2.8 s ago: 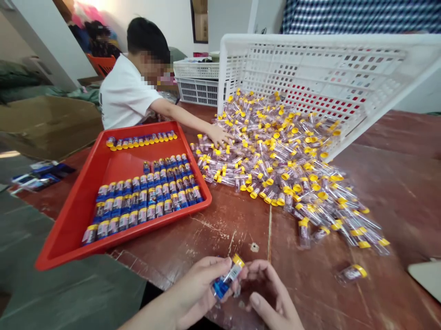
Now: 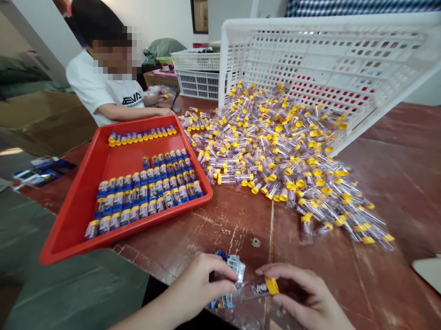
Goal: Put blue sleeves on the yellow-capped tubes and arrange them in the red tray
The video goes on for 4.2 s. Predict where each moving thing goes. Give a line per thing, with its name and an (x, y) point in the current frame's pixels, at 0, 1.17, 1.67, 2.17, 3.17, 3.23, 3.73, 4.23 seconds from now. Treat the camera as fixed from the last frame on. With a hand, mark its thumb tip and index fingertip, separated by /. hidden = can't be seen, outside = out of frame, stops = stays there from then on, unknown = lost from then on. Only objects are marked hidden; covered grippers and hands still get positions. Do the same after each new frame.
yellow-capped clear tube: (260, 289) (243, 298) (243, 310) (154, 202) (161, 203) stops
blue printed sleeve: (227, 273) (239, 300) (240, 310) (156, 205) (161, 205) stops
yellow-capped clear tube: (307, 229) (307, 229) (307, 229) (295, 238) (274, 256) (271, 258) (266, 271) (254, 278)
blue printed sleeve: hidden hidden hidden hidden (227, 268) (227, 266) (228, 269) (232, 280)
left hand: (236, 287)/(239, 285) (249, 321)/(259, 294) (252, 329)/(260, 304) (157, 196)/(151, 194) (224, 278)/(222, 283) (227, 281)/(221, 283) (229, 285)/(227, 283) (240, 299)/(244, 278)
right hand: (272, 294)/(265, 276) (252, 296)/(235, 286) (252, 313)/(244, 288) unknown

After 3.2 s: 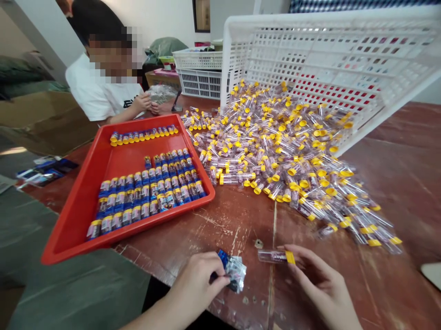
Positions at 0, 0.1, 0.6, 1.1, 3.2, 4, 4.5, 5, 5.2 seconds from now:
yellow-capped clear tube: (276, 257) (273, 259) (269, 274) (256, 280) (148, 201) (148, 207) stops
blue printed sleeve: (229, 269) (228, 267) (230, 270) (234, 282) (148, 204) (149, 209) stops
yellow-capped clear tube: (327, 231) (327, 231) (327, 231) (327, 231) hidden (315, 233) (261, 269) (265, 277) (269, 275)
left hand: (226, 278)/(223, 284) (228, 282)/(223, 284) (231, 286)/(229, 284) (243, 301)/(246, 280) (155, 198)/(151, 193) (223, 276)/(223, 282) (226, 278)/(223, 281) (230, 270)/(229, 277) (233, 271)/(231, 278)
right hand: (288, 265)/(284, 248) (287, 269)/(283, 251) (288, 289)/(275, 272) (272, 285)/(266, 266) (312, 231)/(302, 225) (305, 229)/(306, 223) (268, 277)/(265, 269) (276, 287)/(269, 276) (281, 285)/(275, 275)

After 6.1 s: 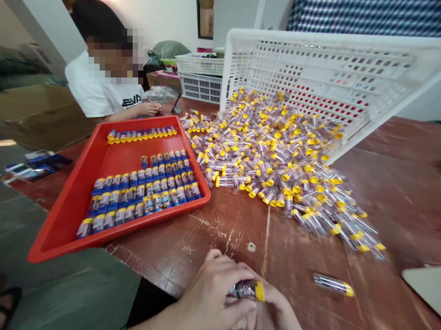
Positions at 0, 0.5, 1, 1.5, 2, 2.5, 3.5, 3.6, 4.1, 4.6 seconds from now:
yellow-capped clear tube: (247, 291) (244, 296) (122, 196) (129, 202) (137, 209) stops
blue printed sleeve: (241, 291) (239, 297) (122, 200) (130, 205) (137, 211) stops
yellow-capped clear tube: (333, 284) (333, 284) (317, 250) (315, 248) (285, 260) (256, 280) (237, 298) (236, 297) (237, 297) (234, 307)
blue printed sleeve: hidden hidden hidden (221, 270) (221, 270) (223, 273) (231, 300) (230, 298) (231, 297) (229, 307)
left hand: (250, 306)/(257, 286) (249, 311)/(256, 289) (141, 194)/(134, 189) (193, 249)/(192, 251) (216, 280)/(217, 287) (221, 288)/(216, 288) (240, 313)/(251, 293) (240, 313)/(250, 293) (241, 318)/(252, 290) (244, 324)/(252, 301)
right hand: (253, 290)/(239, 270) (252, 291)/(238, 278) (310, 259)/(308, 241) (313, 254)/(313, 244) (290, 271)/(287, 257) (272, 290)/(265, 277) (248, 295)/(234, 281) (247, 294)/(232, 280) (247, 294)/(235, 278) (248, 304)/(230, 274)

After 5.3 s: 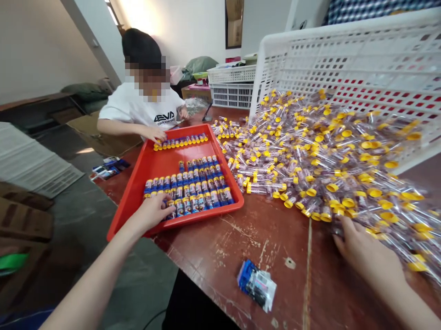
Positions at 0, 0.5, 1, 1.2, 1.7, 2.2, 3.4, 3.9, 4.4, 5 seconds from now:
yellow-capped clear tube: (163, 209) (172, 209) stops
blue printed sleeve: (163, 212) (172, 210) stops
yellow-capped clear tube: hidden (349, 244) (317, 269) (306, 273) (291, 287) (283, 305) (156, 208) (164, 211) stops
blue printed sleeve: hidden (259, 280) (259, 280) (259, 279) (257, 279) (273, 303) (156, 211) (164, 212) stops
yellow-capped clear tube: hidden hidden hidden hidden hidden hidden hidden (343, 228) (312, 269) (300, 296)
left hand: (175, 206)/(173, 202) (253, 292)/(254, 290) (246, 284)/(250, 293) (250, 284)/(248, 288) (266, 286)/(272, 283) (283, 320)/(295, 301) (163, 203)/(159, 201) (251, 290)/(258, 282) (250, 283)/(251, 290) (267, 287)/(277, 287)
right hand: (336, 232)/(339, 222) (352, 252)/(344, 234) (318, 273)/(307, 258) (313, 280)/(306, 262) (303, 297)/(292, 277) (293, 304)/(283, 289) (343, 248)/(340, 242) (333, 227)/(338, 219) (323, 280)/(316, 262) (310, 306)/(299, 283)

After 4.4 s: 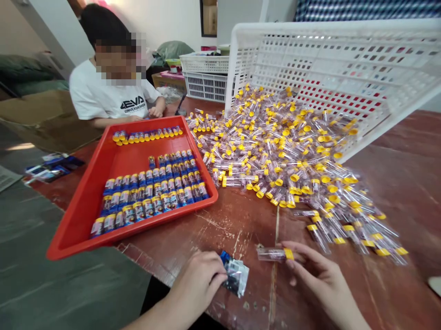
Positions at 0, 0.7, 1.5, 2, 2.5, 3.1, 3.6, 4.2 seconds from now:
yellow-capped clear tube: (276, 254) (264, 284) (251, 299) (247, 303) (94, 214) (109, 220) stops
blue printed sleeve: (233, 272) (230, 276) (245, 298) (242, 303) (95, 218) (109, 222) stops
yellow-capped clear tube: hidden (262, 258) (262, 258) (262, 258) (262, 258) (275, 254) (275, 265) (256, 276)
blue printed sleeve: hidden hidden hidden hidden hidden (231, 271) (233, 271) (229, 280)
left hand: (223, 276)/(224, 283) (237, 278)/(247, 276) (257, 312)/(266, 289) (264, 317)/(267, 291) (115, 203)/(108, 200) (225, 286)/(228, 282) (223, 275)/(225, 283) (240, 290)/(245, 277)
right hand: (285, 261)/(280, 245) (274, 287)/(264, 269) (257, 295)/(247, 288) unknown

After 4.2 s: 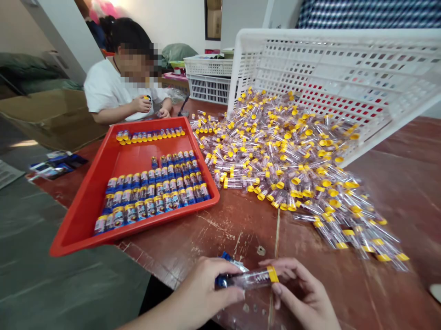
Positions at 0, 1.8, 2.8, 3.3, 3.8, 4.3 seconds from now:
yellow-capped clear tube: (257, 278) (96, 222) (109, 220) stops
blue printed sleeve: (229, 281) hidden (109, 221) stops
yellow-capped clear tube: hidden hidden (287, 260) (271, 275) (258, 278) (256, 299)
blue printed sleeve: hidden hidden (235, 272) (234, 274) (230, 277) (243, 298)
left hand: (241, 291)/(246, 279) (107, 210)/(106, 206) (228, 285)/(222, 289) (231, 282)/(227, 283) (240, 281)/(250, 277) (251, 313)/(260, 296)
right hand: (271, 282)/(267, 270) (326, 258)/(311, 251) (294, 263)/(290, 247) (275, 281)/(269, 267) (269, 288)/(264, 271) (269, 304)/(243, 280)

